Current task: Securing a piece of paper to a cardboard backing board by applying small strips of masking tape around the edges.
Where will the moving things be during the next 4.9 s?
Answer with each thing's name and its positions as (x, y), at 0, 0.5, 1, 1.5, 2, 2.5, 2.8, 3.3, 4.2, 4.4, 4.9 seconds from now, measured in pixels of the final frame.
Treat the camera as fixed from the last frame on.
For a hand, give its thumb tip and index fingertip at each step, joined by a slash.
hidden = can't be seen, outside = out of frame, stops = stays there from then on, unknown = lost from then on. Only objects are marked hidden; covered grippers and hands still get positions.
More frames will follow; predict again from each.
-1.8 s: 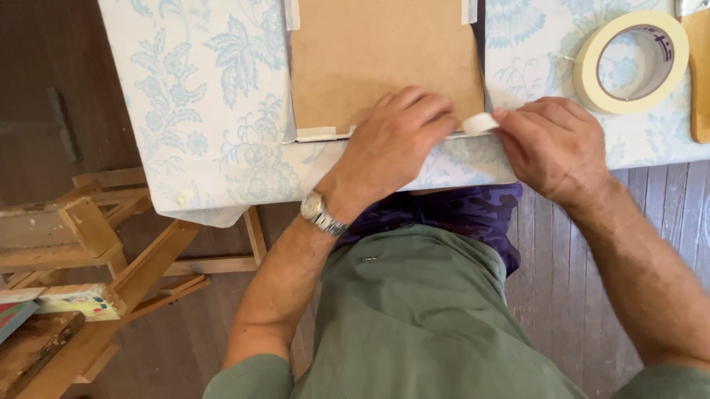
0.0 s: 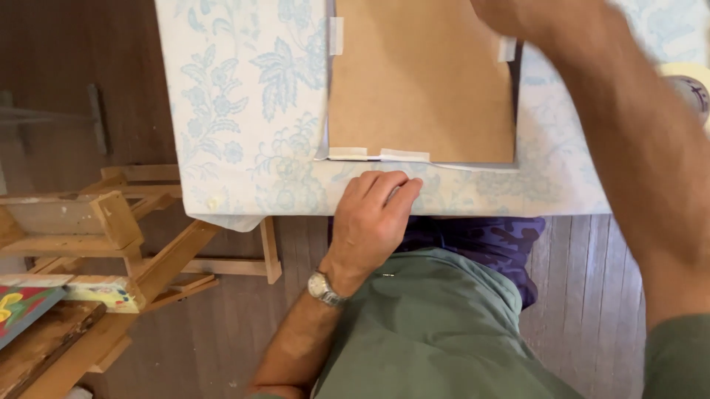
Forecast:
brown cardboard board with taped paper: hidden hidden (502, 89) (433, 105) stops
small strip of masking tape: hidden hidden hidden hidden (393, 138) (344, 118) (348, 95) (574, 81) (430, 189) (379, 203) (348, 188)
left hand: (414, 191)/(418, 188) (404, 169)/(404, 176) (353, 197)/(346, 188) (340, 191)/(331, 189) (362, 193)/(349, 194) (325, 173)/(323, 178) (321, 171)/(320, 175) (338, 173)/(344, 167) (413, 220)/(389, 183) (353, 195)/(363, 201) (343, 216)/(343, 209)

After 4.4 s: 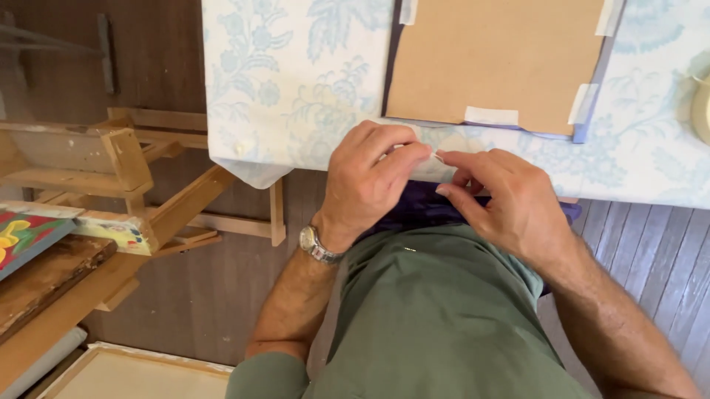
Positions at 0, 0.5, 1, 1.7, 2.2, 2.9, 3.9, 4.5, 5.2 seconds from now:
small strip of masking tape: (436, 155) (395, 138) (399, 136) (398, 131) (394, 129) (393, 128) (393, 127) (383, 126) (390, 121)
left hand: (413, 140)/(423, 148) (396, 165)/(397, 156) (410, 171)/(388, 147) (418, 165)/(401, 146) (422, 167)/(398, 135) (423, 168)/(399, 132) (423, 170)/(398, 132) (422, 169)/(396, 133) (381, 128)/(399, 120)
right hand: (443, 189)/(443, 159) (407, 176)/(414, 138) (448, 160)/(458, 129) (436, 113)/(442, 122) (441, 110)/(445, 123) (442, 111)/(446, 123) (430, 125)/(416, 124) (396, 125)/(394, 117) (411, 117)/(415, 118)

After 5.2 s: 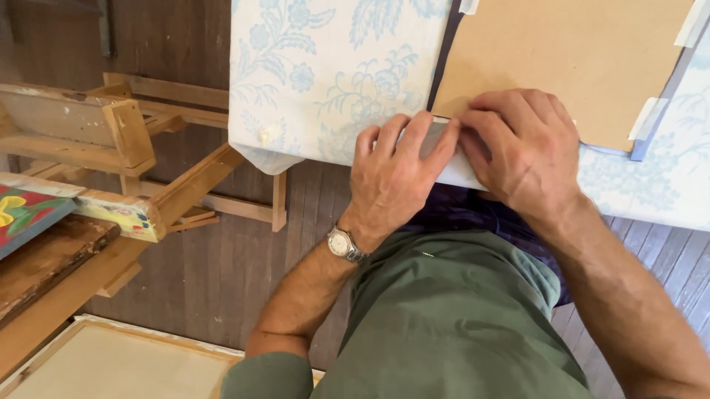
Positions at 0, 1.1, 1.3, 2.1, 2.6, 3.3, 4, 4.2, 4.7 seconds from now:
brown cardboard board with taped paper: (564, 60) (564, 60) (564, 60) outside outside outside (574, 14) (544, 50) (544, 50)
small strip of masking tape: (442, 120) (451, 128) (451, 128) outside hidden hidden (435, 119) (427, 115) (414, 116)
left hand: (432, 127)/(455, 120) (428, 106)/(425, 128) (432, 107)/(423, 132) outside unknown
right hand: (464, 118)/(468, 119) (466, 118)/(471, 129) (470, 113)/(472, 130) outside unknown

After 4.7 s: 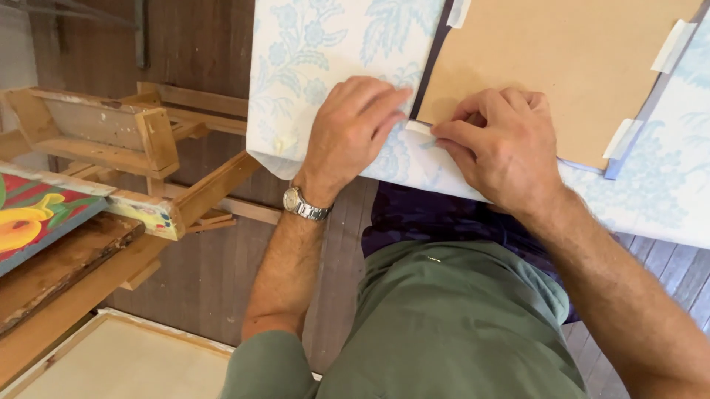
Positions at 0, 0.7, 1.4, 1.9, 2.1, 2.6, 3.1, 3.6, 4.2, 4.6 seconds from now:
left hand: (402, 109)/(406, 92) (404, 96)/(429, 86) (405, 130)/(413, 112) (400, 106)/(387, 126) (389, 103)/(392, 126) (392, 104)/(387, 125) (390, 107)/(390, 130) (386, 102)/(395, 119) (400, 107)/(402, 121) (405, 113)/(395, 121)
right hand: (436, 131)/(437, 131) (437, 127)/(434, 130) (438, 127)/(432, 134) (439, 130)/(434, 134) (456, 127)/(447, 117) (463, 102)/(447, 96) (466, 122)/(445, 98) (432, 124)/(439, 125) (432, 122)/(437, 127) (425, 125)/(437, 125)

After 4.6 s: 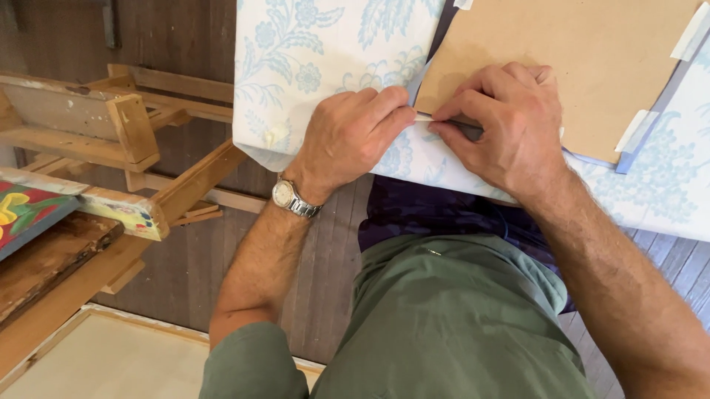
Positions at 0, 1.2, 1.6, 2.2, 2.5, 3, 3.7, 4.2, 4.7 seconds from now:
small strip of masking tape: (424, 117) (429, 112) (425, 115) (428, 109) (423, 107) (428, 108) (422, 95) (430, 92) (438, 95)
left hand: (410, 105)/(398, 113) (420, 101)/(403, 108) (418, 104)/(403, 109) (416, 98)/(403, 108) (424, 110)/(402, 103) (424, 107)/(402, 106) (432, 94)/(401, 96) (397, 82)/(390, 89) (400, 88)/(401, 85)
right hand: (429, 117)/(442, 118) (442, 114)/(447, 112) (428, 118)/(447, 114) (436, 108)/(457, 108) (439, 109)/(455, 108) (436, 111)/(456, 108) (423, 97)/(456, 101) (432, 95)/(463, 102) (435, 103)/(489, 71)

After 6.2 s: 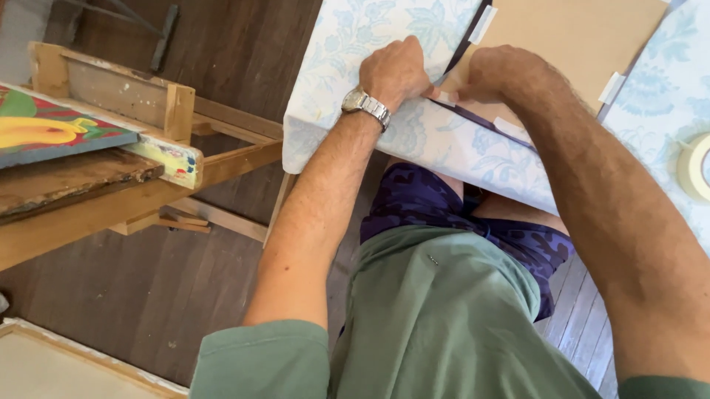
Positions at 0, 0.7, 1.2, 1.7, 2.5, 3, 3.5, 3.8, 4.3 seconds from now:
roll of masking tape: (697, 166) (697, 166) (697, 166) (697, 166) (592, 232) (587, 232) (640, 146) (639, 137) (639, 137)
small strip of masking tape: hidden hidden hidden hidden hidden (425, 106) (455, 126) (461, 134) (473, 105)
left hand: (437, 94)/(411, 64) (436, 90)/(409, 61) (409, 93)/(407, 75) (405, 95)/(397, 91) (594, 195)/(591, 207) (435, 79)/(428, 75) (449, 124)/(448, 125) (456, 131)/(457, 133) (478, 94)/(463, 100)
right hand: (455, 99)/(486, 95) (450, 100)/(476, 86) (497, 101)/(499, 92) unknown

